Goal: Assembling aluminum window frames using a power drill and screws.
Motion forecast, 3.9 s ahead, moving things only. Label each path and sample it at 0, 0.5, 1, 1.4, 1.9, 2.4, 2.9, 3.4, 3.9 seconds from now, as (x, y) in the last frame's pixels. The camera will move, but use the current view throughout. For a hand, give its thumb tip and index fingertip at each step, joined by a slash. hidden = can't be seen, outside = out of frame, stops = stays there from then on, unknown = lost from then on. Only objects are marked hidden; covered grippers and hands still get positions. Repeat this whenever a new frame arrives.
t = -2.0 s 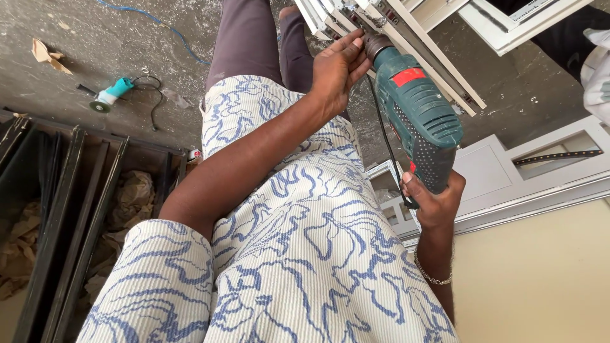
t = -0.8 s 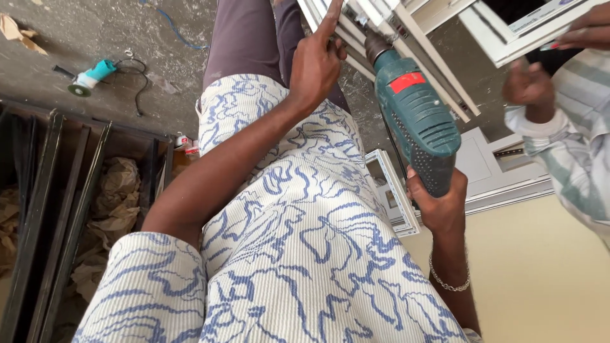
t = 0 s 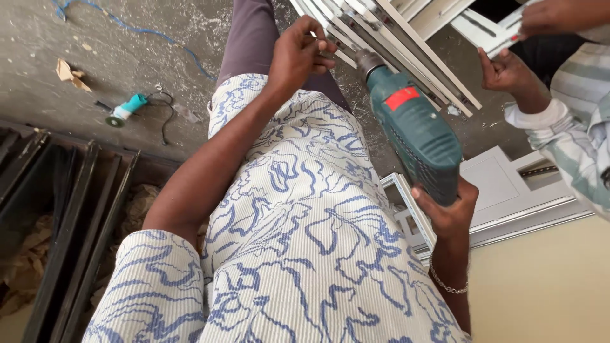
teal corded power drill: (416, 129) (421, 138) (422, 140) (418, 143) (407, 111) (406, 102) (406, 99) (406, 102) (396, 105)
left hand: (318, 39)/(319, 36) (331, 46)/(339, 43) (337, 47)/(342, 46) (337, 53)/(343, 52) (351, 32)/(363, 30) (346, 37)/(355, 34) (348, 37)/(358, 38) (336, 31)/(333, 27) (341, 44)/(342, 29)
right hand: (414, 189)/(421, 181) (421, 202)/(422, 184) (423, 204)/(425, 190) (418, 204)/(422, 191) (401, 174)/(407, 171) (403, 165)/(409, 163) (402, 162)/(408, 162) (403, 157)/(405, 160) (398, 162)/(400, 153)

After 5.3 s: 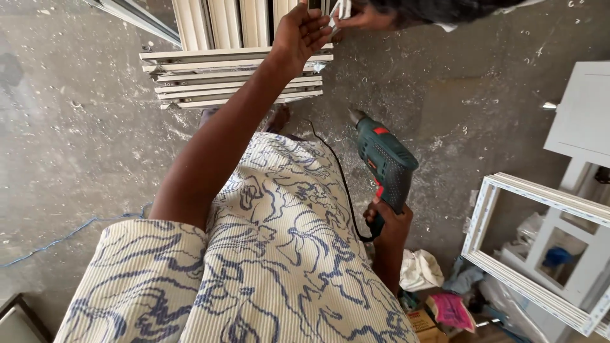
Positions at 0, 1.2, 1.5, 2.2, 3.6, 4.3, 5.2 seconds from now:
teal corded power drill: (385, 152) (392, 153) (396, 152) (369, 169) (316, 109) (325, 99) (325, 107)
right hand: (377, 200)/(378, 202) (386, 197)/(387, 198) (389, 202)/(391, 201) (375, 220)/(379, 200) (326, 163)/(330, 162) (335, 145)/(335, 144) (344, 148)/(349, 145)

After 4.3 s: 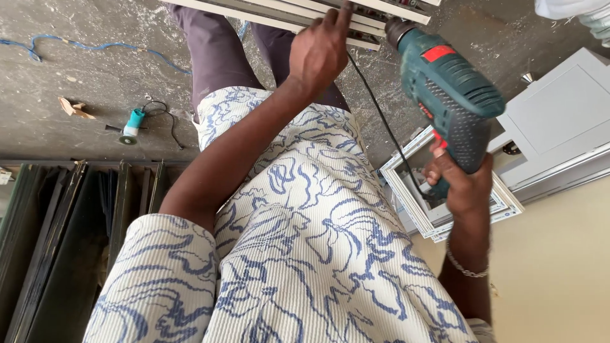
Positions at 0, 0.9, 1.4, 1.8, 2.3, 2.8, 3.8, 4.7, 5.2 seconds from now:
teal corded power drill: (450, 86) (431, 83) (458, 128) (459, 133) (439, 108) (428, 75) (425, 67) (399, 60) (451, 119)
left hand: (332, 32)/outside (334, 40)/(345, 4) (370, 10)/(379, 21) (374, 18)/(381, 26) (375, 9)/(389, 22) (362, 6)/(376, 5) (341, 1)/(363, 26) outside/(358, 22) outside
right hand: (436, 151)/(434, 147) (434, 147)/(439, 145) (439, 197)/(459, 166) (443, 201)/(452, 174) (426, 178)/(432, 164) (419, 146)/(424, 144) (426, 129)/(424, 127) (417, 121)/(424, 119) (420, 174)/(416, 170)

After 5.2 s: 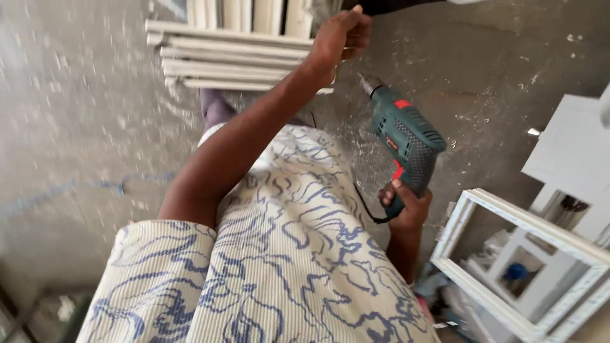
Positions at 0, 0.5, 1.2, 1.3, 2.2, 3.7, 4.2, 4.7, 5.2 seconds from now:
teal corded power drill: (406, 131) (415, 146) (408, 138) (408, 137) (414, 140) (346, 111) (331, 89) stops
left hand: (357, 15)/(363, 28) outside outside outside (322, 73)/(323, 70) (299, 71)/(310, 74) (300, 82)/(308, 80) (298, 81)/(308, 81) (284, 71)/(299, 92)
right hand: (400, 185)/(397, 183) (402, 187)/(400, 184) (398, 179)/(396, 179) (398, 179)/(395, 178) (409, 194)/(406, 196) (346, 167)/(354, 159) (340, 143)/(345, 139) (343, 142)/(349, 138) (343, 128)/(346, 130)

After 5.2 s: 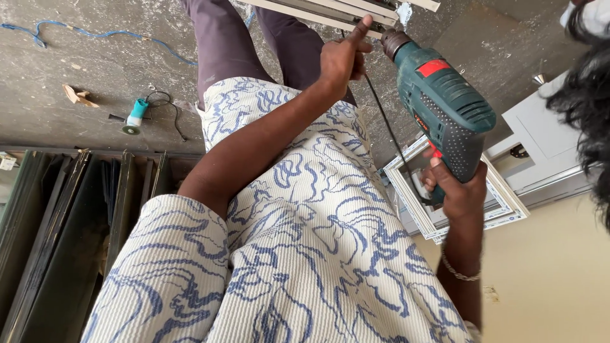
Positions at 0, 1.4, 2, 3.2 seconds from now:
teal corded power drill: (442, 98) (444, 128) (447, 131) (432, 84)
small metal screw: hidden (364, 64) (373, 44) hidden
left hand: (368, 22)/(369, 49) (361, 49)/(362, 50) (372, 33)/(372, 43) (369, 24)/(379, 27)
right hand: (436, 159)/(436, 160) (434, 197)/(442, 187) (439, 198)/(445, 183) (425, 155)/(432, 153)

